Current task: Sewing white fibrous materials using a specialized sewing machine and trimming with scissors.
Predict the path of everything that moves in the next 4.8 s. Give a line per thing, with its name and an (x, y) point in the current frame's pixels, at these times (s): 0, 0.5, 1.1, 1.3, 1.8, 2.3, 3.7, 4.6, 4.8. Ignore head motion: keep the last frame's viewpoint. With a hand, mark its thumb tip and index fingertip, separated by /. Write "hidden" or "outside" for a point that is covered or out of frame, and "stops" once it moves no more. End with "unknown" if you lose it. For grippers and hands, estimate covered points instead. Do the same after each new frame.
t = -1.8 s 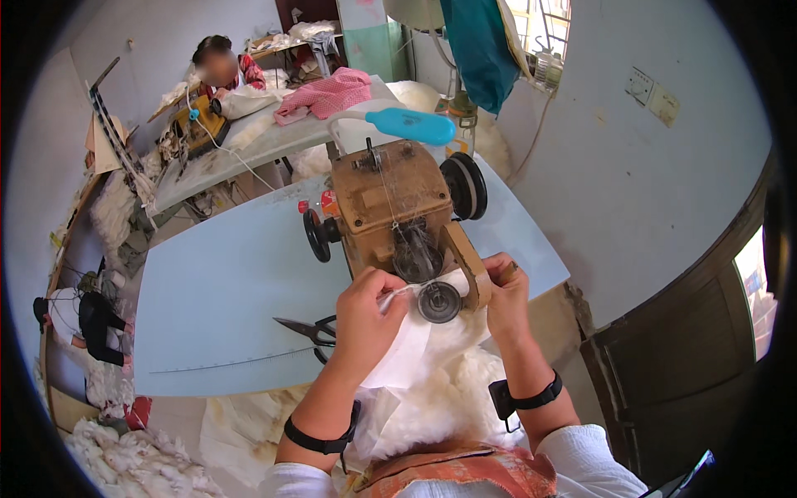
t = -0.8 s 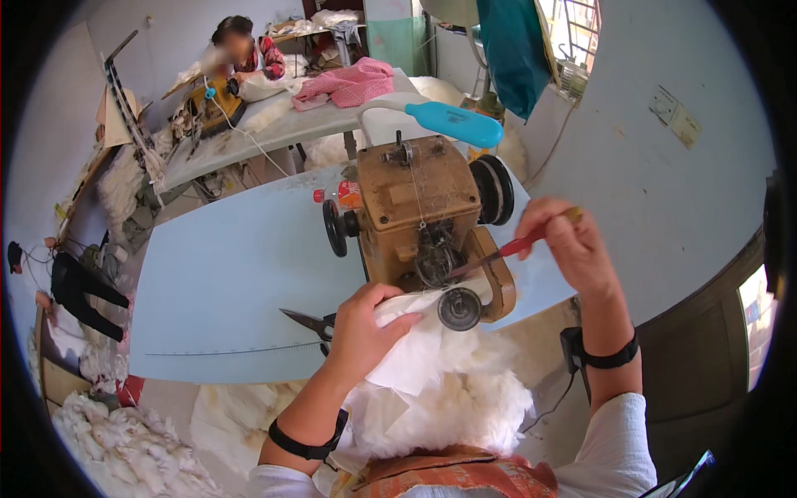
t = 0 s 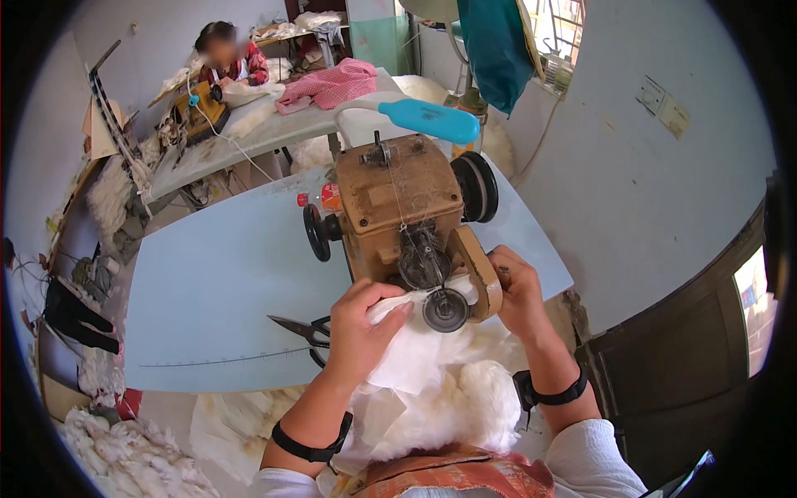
red-handled pick tool: (501, 275) (508, 269) (509, 275) (510, 277) (514, 275) (511, 271) (523, 271) stops
left hand: (409, 309)/(399, 297) (416, 316)/(400, 301) (400, 334)/(399, 297) (405, 331)/(408, 302) (401, 311)/(390, 312) (413, 309)/(405, 305) (408, 306)/(405, 297) (307, 184)/(309, 187) (319, 196)/(323, 192)
right hand: (478, 280)/(478, 273) (485, 268)/(484, 265) (487, 277)/(486, 273) (489, 278)/(489, 274) (490, 273)/(491, 272) (489, 272)/(490, 272) (501, 271)/(502, 272) stops

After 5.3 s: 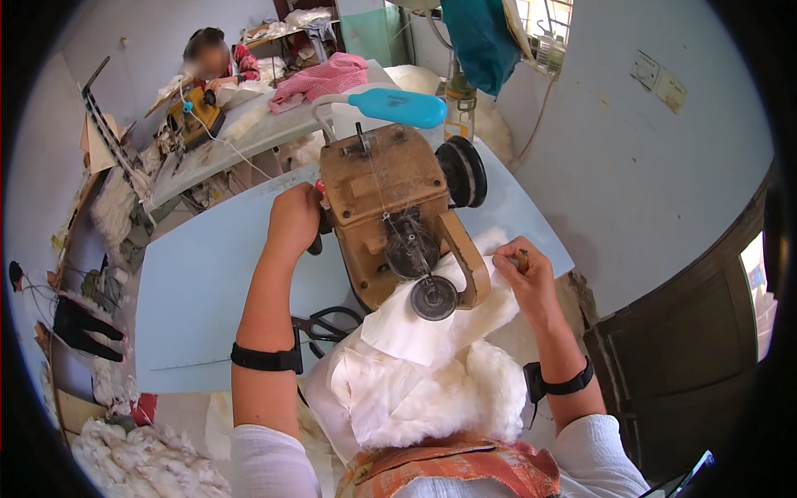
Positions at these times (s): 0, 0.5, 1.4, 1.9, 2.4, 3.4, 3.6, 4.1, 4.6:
left hand: (314, 191)/(315, 198) (316, 190)/(315, 200) (314, 185)/(316, 203) (302, 167)/(301, 189) (314, 175)/(314, 196) (302, 173)/(307, 192) (308, 197)/(306, 201) (318, 181)/(319, 207) (310, 178)/(308, 202)

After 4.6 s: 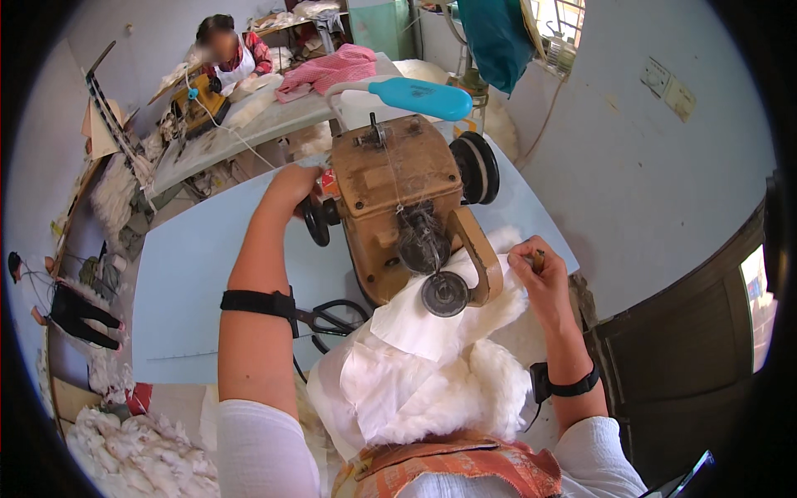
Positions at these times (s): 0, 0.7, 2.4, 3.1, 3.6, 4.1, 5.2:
red-handled pick tool: (536, 260) (544, 255) (370, 259) (524, 254) (509, 262) (519, 258) (528, 267)
left hand: (323, 168)/(319, 192) (350, 228)/(345, 234) (412, 310)/(397, 284) (402, 299)/(392, 287) (407, 292)/(400, 283) (416, 288)/(406, 280) (384, 304)/(374, 282)
right hand: (511, 257)/(511, 261) (523, 249)/(522, 247) (394, 279)/(391, 272) (508, 252)/(503, 243) (494, 266)/(491, 257) (497, 265)/(504, 256) (504, 272)/(512, 264)

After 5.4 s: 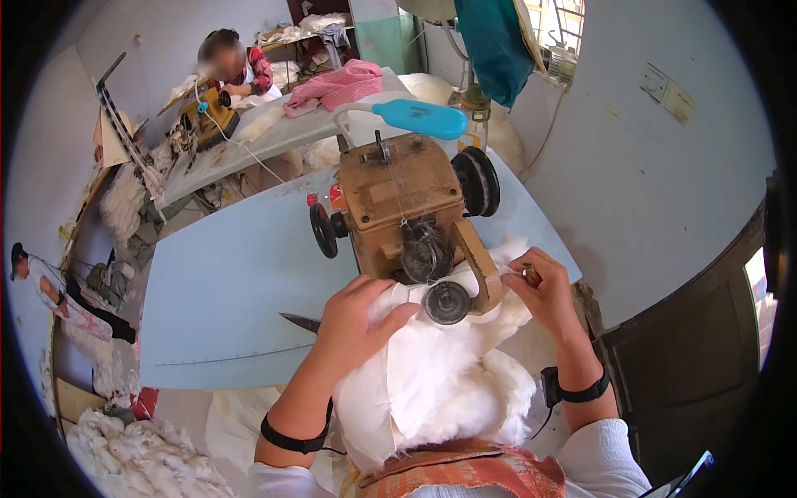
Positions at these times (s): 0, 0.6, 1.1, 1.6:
red-handled pick tool: (528, 275) (528, 272) (529, 222) hidden
left hand: (407, 310)/(391, 289) (409, 332)/(406, 299) (414, 327)/(408, 309) (411, 314)/(400, 297)
right hand: (504, 279)/(513, 272) (505, 279)/(514, 272) (505, 224)/(510, 214) (476, 175)/(490, 178)

